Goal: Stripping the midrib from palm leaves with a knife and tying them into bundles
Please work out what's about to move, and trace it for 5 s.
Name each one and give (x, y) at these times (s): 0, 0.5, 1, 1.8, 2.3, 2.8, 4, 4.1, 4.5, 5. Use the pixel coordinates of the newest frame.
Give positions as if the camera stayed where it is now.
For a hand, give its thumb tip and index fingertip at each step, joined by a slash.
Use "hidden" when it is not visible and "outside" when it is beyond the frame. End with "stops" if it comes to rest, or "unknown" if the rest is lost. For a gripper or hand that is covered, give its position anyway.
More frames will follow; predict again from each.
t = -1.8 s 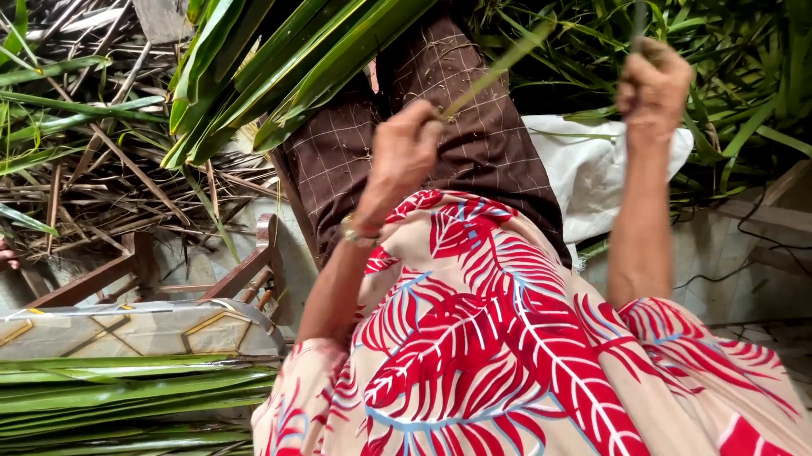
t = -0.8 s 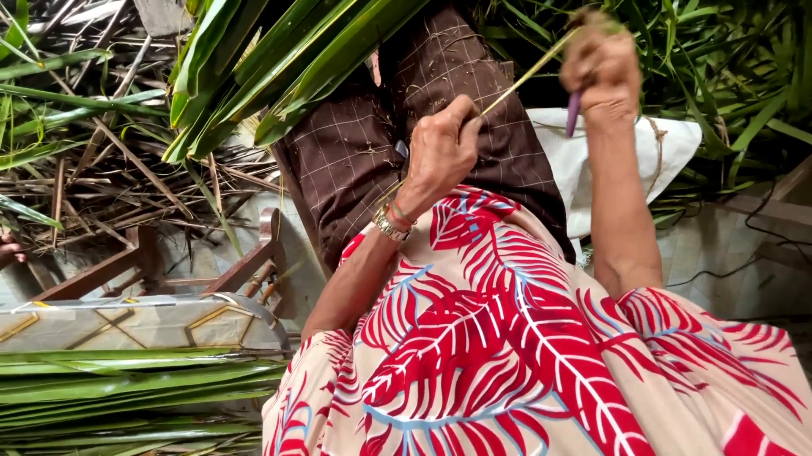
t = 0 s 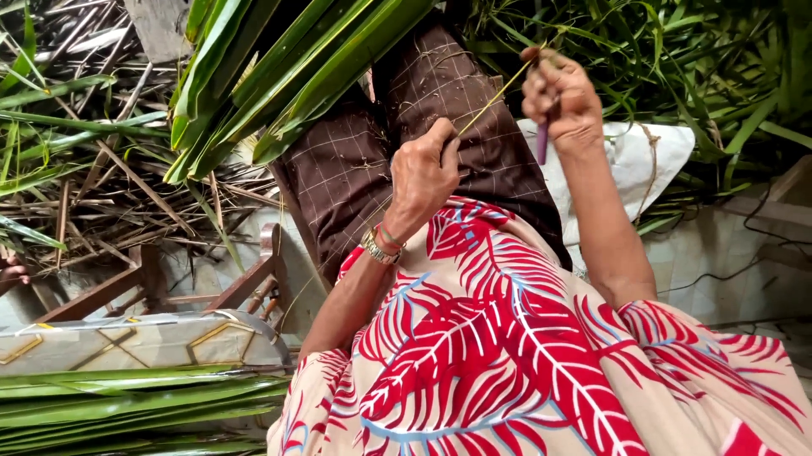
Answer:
purple-handled knife: (544, 108) (608, 61) (563, 101) (550, 109) (523, 104) (477, 118) (430, 107) (432, 110) (438, 116) (437, 119)
thin yellow palm midrib: (462, 132) (393, 111) (52, 250) (193, 194) hidden hidden hidden hidden hidden hidden
green palm leaf with yellow midrib: hidden hidden hidden hidden outside (418, 11) (414, 40) (415, 42) (425, 42) (448, 47)
left hand: (454, 140)/(450, 148) (379, 137)/(375, 141) outside/(53, 246) (225, 207)/(214, 202) (310, 113)/(297, 112) (335, 126)/(329, 122) (335, 102)/(342, 101) (340, 101)/(346, 101) (372, 92)/(366, 103) (389, 104)/(386, 103)
right hand: (529, 67)/(520, 61) (604, 37)/(603, 29) (556, 74)/(552, 71) (538, 84)/(536, 81) (510, 92)/(509, 82) (465, 116)/(464, 103) (430, 117)/(426, 102) (431, 117)/(428, 103) (439, 126)/(436, 109) (437, 127)/(434, 123)

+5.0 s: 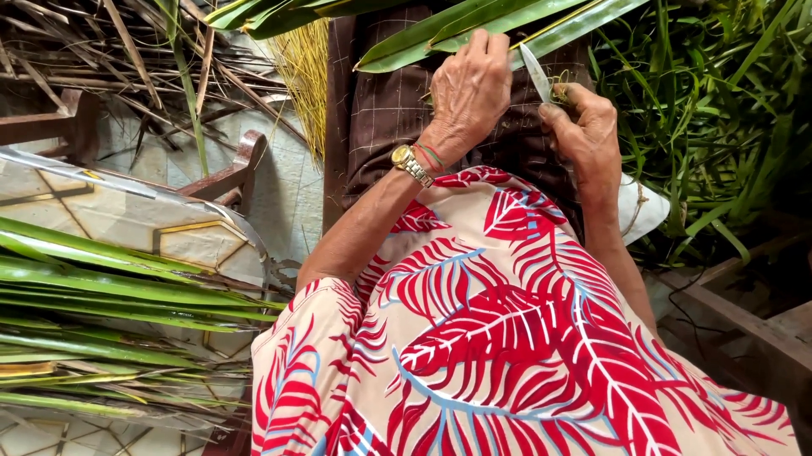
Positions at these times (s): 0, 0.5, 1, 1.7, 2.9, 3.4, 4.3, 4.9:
purple-handled knife: (547, 98) (546, 106) (548, 109) (714, 86) (701, 131) (701, 132) (645, 117) (663, 109)
green palm leaf with yellow midrib: (565, 30) (571, 30) (574, 32) (600, 80) (729, 92) (658, 61) (617, 90) (559, 91)
left hand: (495, 60)/(495, 57) (501, 63)/(503, 61) (507, 64)/(510, 61) (511, 110)/(488, 118) (717, 113)/(715, 115) (637, 88)/(631, 100) (587, 121)/(581, 128) (439, 133)/(429, 141)
right hand: (544, 106)/(540, 100) (544, 118)/(542, 117) (544, 117)/(547, 123) (726, 38)/(725, 43) (707, 84)/(695, 103) (701, 119)/(716, 96) (662, 87)/(667, 63) (704, 71)/(710, 51)

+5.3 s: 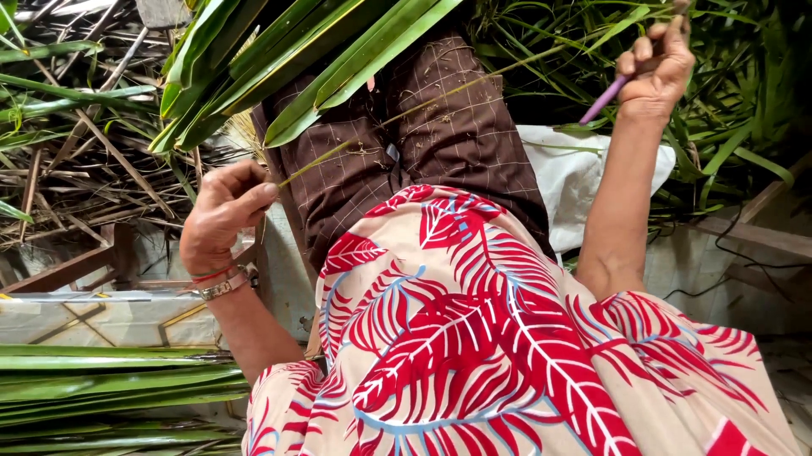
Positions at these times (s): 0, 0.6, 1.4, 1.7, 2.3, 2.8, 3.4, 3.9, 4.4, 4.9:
purple-handled knife: (638, 61) (486, 113) (529, 88) (548, 93) (517, 106) (563, 83) (538, 99) (565, 87) (550, 93) (564, 86)
green palm leaf with yellow midrib: (463, 86) (508, 60) (497, 80) (490, 88) (495, 83) (484, 86) (492, 89) (479, 97) (482, 97) (470, 102)
left hand: (280, 185)/(276, 190) (468, 92)/(469, 96) (457, 121)/(454, 131) (427, 144)/(425, 150) (439, 133)/(434, 143) (392, 152)/(391, 159) (411, 153)/(408, 161) (367, 170)/(366, 176) (371, 167)/(373, 173) (351, 174)/(350, 181)
right hand: (675, 15)/(670, 15) (486, 118)/(480, 86) (533, 55)/(528, 30) (543, 53)/(539, 31) (509, 77)/(501, 69) (559, 46)/(552, 34) (545, 56)/(537, 39) (579, 38)/(575, 20) (554, 50)/(548, 38) (570, 43)/(564, 39)

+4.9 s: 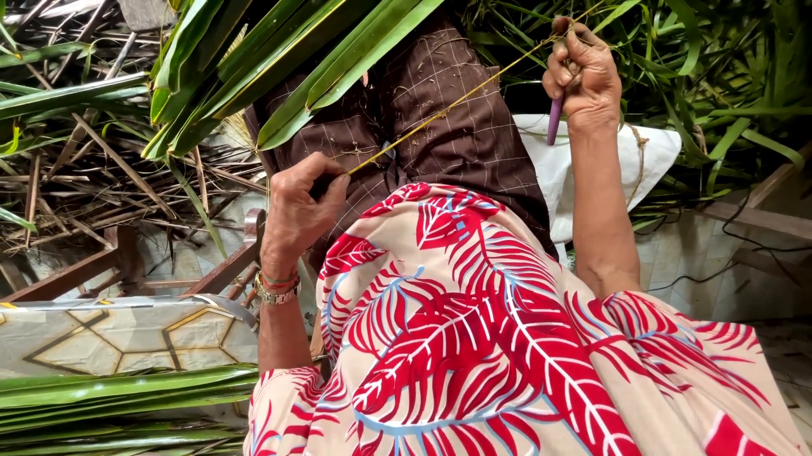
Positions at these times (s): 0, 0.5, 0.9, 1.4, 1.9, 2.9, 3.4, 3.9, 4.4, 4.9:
purple-handled knife: (562, 76) (562, 67) (594, 59) (647, 53) (574, 69) (536, 66) (499, 92) (615, 58) (499, 91) (595, 79)
green palm leaf with yellow midrib: (463, 98) (460, 99) (459, 103) (453, 97) (328, 22) (465, 83) (471, 99) (436, 117) (472, 104) (450, 131)
left hand: (343, 176)/(341, 183) (344, 183)/(339, 189) (323, 194)/(320, 199) (258, 204)/(260, 206) (352, 86)/(350, 67) (450, 103)/(436, 101) (456, 105)/(451, 118) (418, 127)/(417, 137) (459, 109)/(452, 118) (430, 136)/(429, 147)
right hand: (567, 30)/(561, 26) (565, 21)/(557, 18) (610, 3)/(611, 13) outside/(676, 7) (570, 61)/(562, 48) (534, 42)/(523, 33) (491, 97)/(477, 86) (625, 7)/(616, 4) (495, 99)/(480, 87) (600, 31)/(590, 29)

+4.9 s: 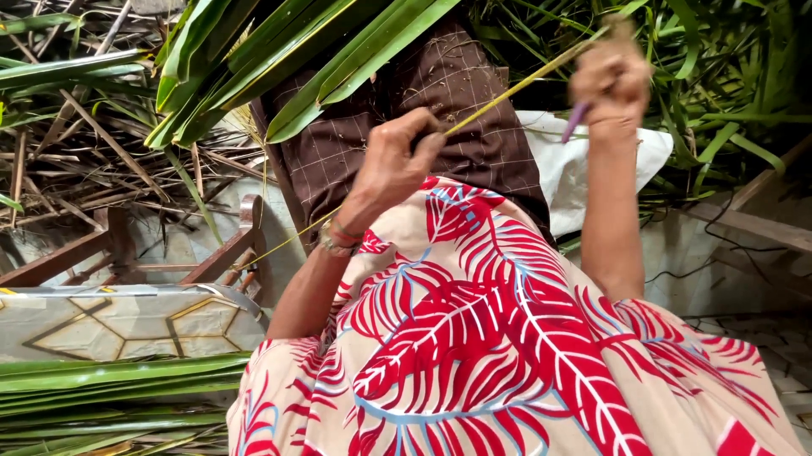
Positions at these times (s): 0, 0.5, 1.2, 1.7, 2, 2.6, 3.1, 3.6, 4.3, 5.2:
purple-handled knife: (599, 82) (472, 105) (648, 37) (599, 64) (601, 60) (576, 77) (545, 76) (488, 100) (466, 103) (474, 80)
green palm leaf with yellow midrib: (454, 129) (452, 112) (395, 133) hidden hidden hidden hidden hidden hidden hidden
green palm leaf with yellow midrib: (393, 38) (393, 38) (393, 38) (393, 38) (393, 38) (393, 38) (393, 38) (409, 24) (430, 16) outside
left hand: (436, 135)/(435, 146) (441, 119)/(448, 127) (383, 145)/(382, 155) (129, 156)/(118, 210) (112, 213)/(88, 240) (173, 183)/(176, 184) (261, 127)/(252, 139) (370, 80)/(347, 60) (408, 62)/(395, 50) (399, 54)/(418, 30)
right hand: (607, 35)/(597, 32) (467, 116)/(458, 89) (655, 7)/outside (596, 44)/(591, 45) (599, 35)/(595, 40) (570, 48)/(564, 52) (535, 68)/(538, 69) (476, 100)/(474, 95) (458, 108)/(456, 109) (469, 85)/(464, 85)

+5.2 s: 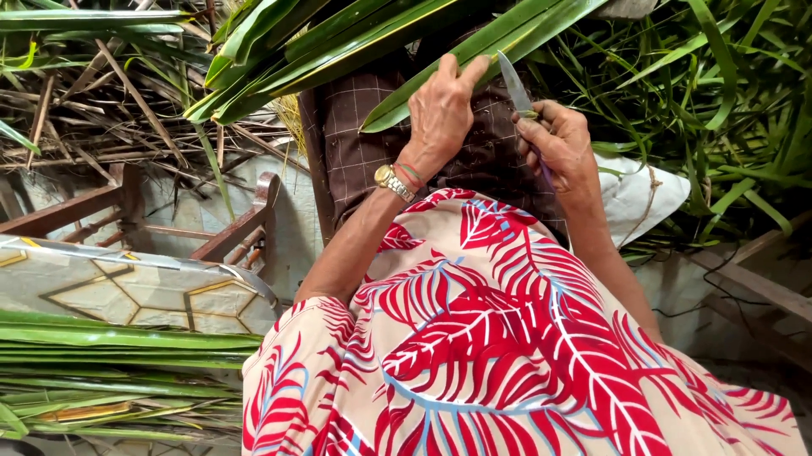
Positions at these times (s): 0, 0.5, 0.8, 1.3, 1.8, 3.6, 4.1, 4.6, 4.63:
purple-handled knife: (527, 117) (525, 125) (528, 127) (531, 134) (535, 139) hidden (608, 123) (606, 134) (609, 139)
green palm leaf with yellow midrib: (533, 32) (530, 35) (539, 31) (551, 41) (561, 43) (660, 61) (652, 61) (671, 31) (667, 27)
left hand: (455, 77)/(479, 57) (492, 80)/(480, 74) (492, 71)/(484, 72) (497, 74)/(491, 77) (500, 83)/(494, 81) (411, 82)/(406, 92) (556, 98)/(560, 99) (588, 76)/(591, 81) (584, 73)/(587, 79)
right hand: (520, 121)/(515, 119) (517, 127)/(512, 127) (519, 129)/(517, 133) (521, 135)/(524, 139) (525, 141)/(526, 146) unknown

